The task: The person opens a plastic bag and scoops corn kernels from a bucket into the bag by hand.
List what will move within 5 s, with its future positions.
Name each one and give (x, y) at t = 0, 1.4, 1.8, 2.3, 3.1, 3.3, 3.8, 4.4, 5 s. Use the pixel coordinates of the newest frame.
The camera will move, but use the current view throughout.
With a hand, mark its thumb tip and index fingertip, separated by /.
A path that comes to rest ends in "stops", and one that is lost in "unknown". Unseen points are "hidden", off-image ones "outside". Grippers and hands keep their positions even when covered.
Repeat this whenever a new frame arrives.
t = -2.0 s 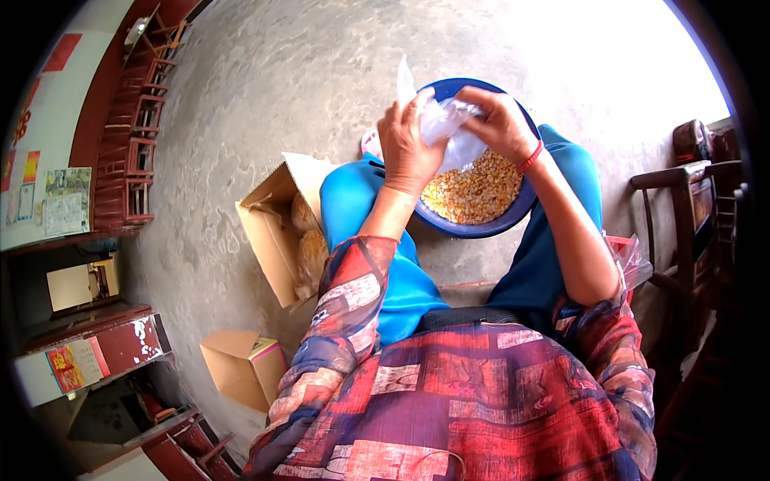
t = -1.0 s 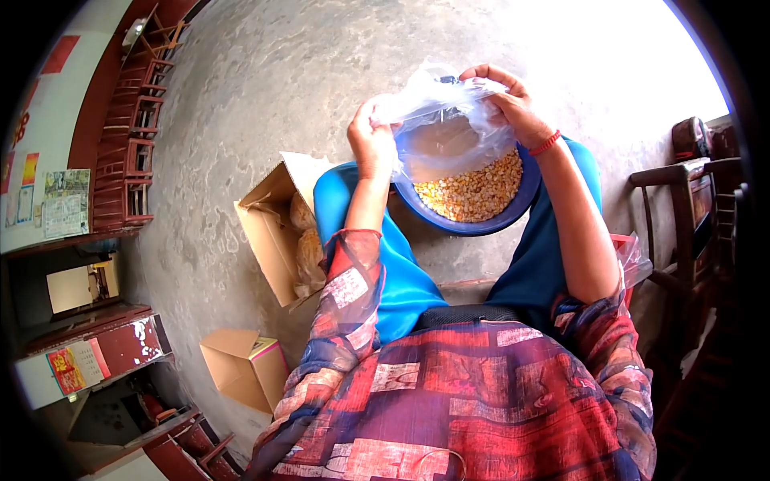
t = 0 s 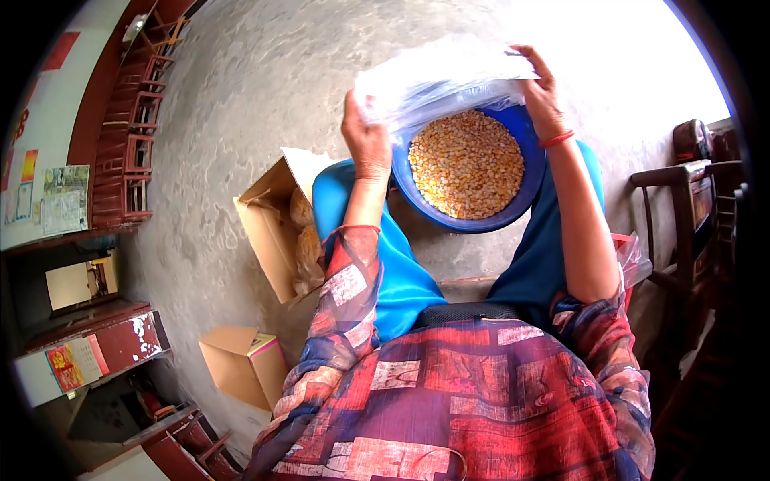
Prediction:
clear plastic bag: (445, 82) (456, 117) (453, 122) (453, 122) (450, 123) (464, 119) (469, 141) (464, 118) (456, 153)
left hand: (378, 99)/(374, 90) (438, 122)/(395, 68) (396, 111)/(401, 95) (400, 103)/(415, 117) (382, 99)/(394, 99) (421, 111)/(423, 108) (435, 130)/(424, 122) (412, 109)/(399, 94) (427, 122)/(426, 123)
right hand: (508, 75)/(504, 52) (488, 89)/(477, 95) (495, 79)/(485, 92) (483, 112)/(485, 104) (487, 107)/(481, 101) (515, 76)/(506, 75) (488, 107)/(482, 83) (512, 75)/(506, 74) (467, 138)/(453, 130)

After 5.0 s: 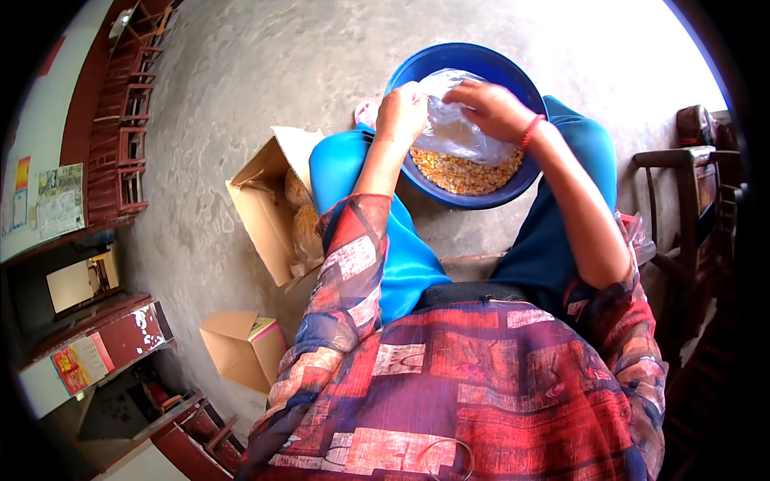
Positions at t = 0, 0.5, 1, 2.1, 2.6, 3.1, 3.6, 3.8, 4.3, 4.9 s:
clear plastic bag: (455, 125) (443, 122) (469, 121) (457, 109) (458, 106) (461, 123) (451, 118) stops
left hand: (423, 94)/(422, 95) (405, 94)/(405, 72) (425, 90)/(428, 64) (466, 144)/(453, 101) (472, 127)/(457, 95) (435, 99)/(445, 93) (418, 146)/(433, 132) (422, 137)/(426, 134) (438, 161)/(444, 143) (431, 145)/(436, 131)
right hand: (466, 109)/(451, 101) (469, 123)/(458, 112) (492, 77)/(487, 76) (499, 67)/(486, 44) (481, 99)/(461, 75) (477, 76)/(466, 62) (481, 117)/(464, 76) (479, 116)/(463, 81) (480, 87)/(473, 81) (470, 96)/(456, 83)

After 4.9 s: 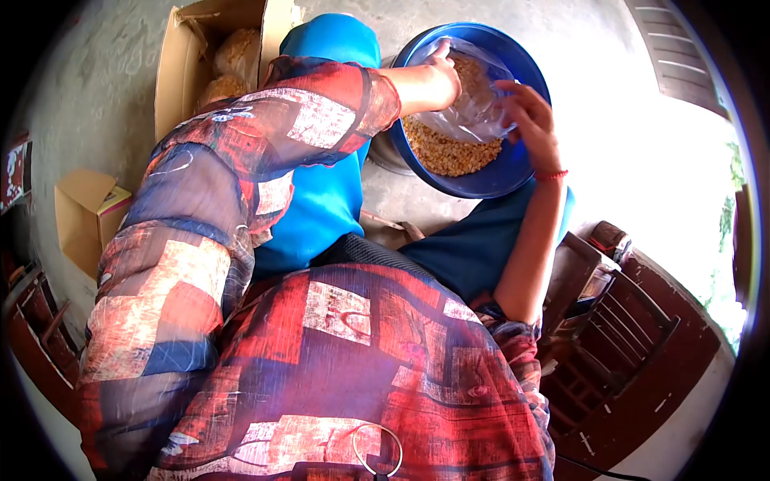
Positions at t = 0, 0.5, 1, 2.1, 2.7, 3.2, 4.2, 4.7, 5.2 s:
clear plastic bag: (474, 96) (462, 97) (464, 97) (462, 101) (448, 100) (463, 100) (450, 90) (455, 96) (463, 95)
left hand: (423, 101)/(435, 92) (433, 104)/(440, 106) (434, 91)/(441, 91) (476, 60)/(479, 63) (456, 55)/(467, 46) (455, 53)/(470, 51) (450, 40)/(458, 37) (457, 32)/(460, 30) (460, 33)/(458, 26)
right hand: (511, 101)/(507, 81) (476, 96)/(487, 72) (514, 92)/(502, 89) (440, 147)/(436, 153) (470, 97)/(460, 91) (412, 131)/(398, 114) (466, 110)/(456, 105) (500, 85)/(499, 73) (515, 71)/(514, 69)

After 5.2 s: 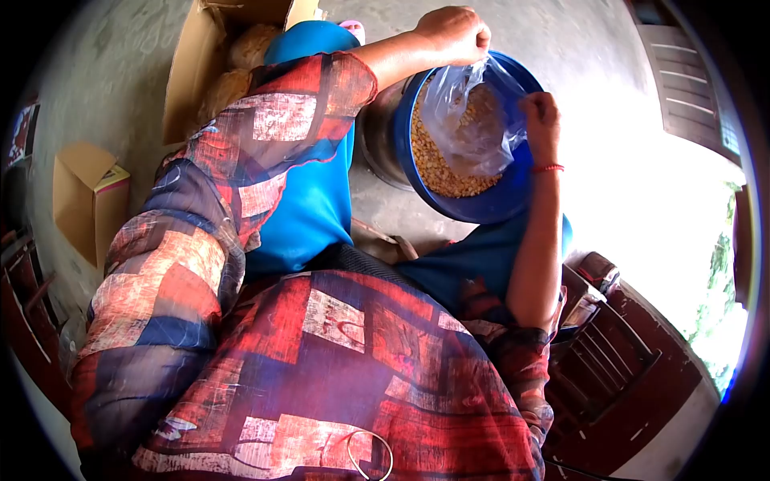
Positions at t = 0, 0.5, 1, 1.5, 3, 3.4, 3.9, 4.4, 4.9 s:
clear plastic bag: (472, 118) (469, 123) (477, 115) (500, 98) (492, 101) (494, 105) (493, 103) (485, 99) (482, 95)
left hand: (477, 56)/(477, 49) (504, 84)/(519, 57) (486, 53)/(490, 47) (494, 35)/(498, 37) (486, 52)/(473, 61) (454, 68)/(469, 68) (457, 65)/(459, 63) (467, 76)/(462, 69) (464, 76)/(461, 62)
right hand: (526, 100)/(525, 98) (537, 96)/(533, 91) (544, 112)/(544, 106) (573, 112)/(575, 99) (557, 140)/(559, 136) (554, 170)/(555, 169) (547, 154)/(541, 128) (497, 128)/(500, 95) (473, 133)/(481, 99)

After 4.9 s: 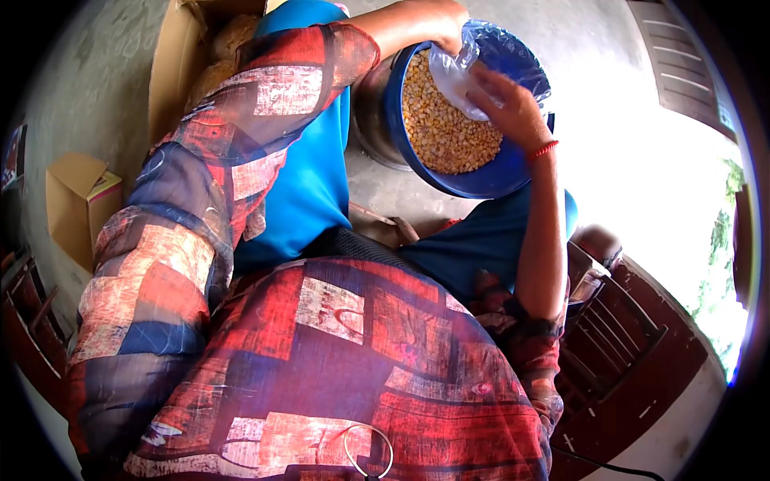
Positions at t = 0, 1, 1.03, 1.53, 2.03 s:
right hand: (468, 105)/(473, 72) (547, 113)/(550, 99) (547, 113)/(551, 99) (513, 104)/(507, 98) (411, 122)/(399, 108)

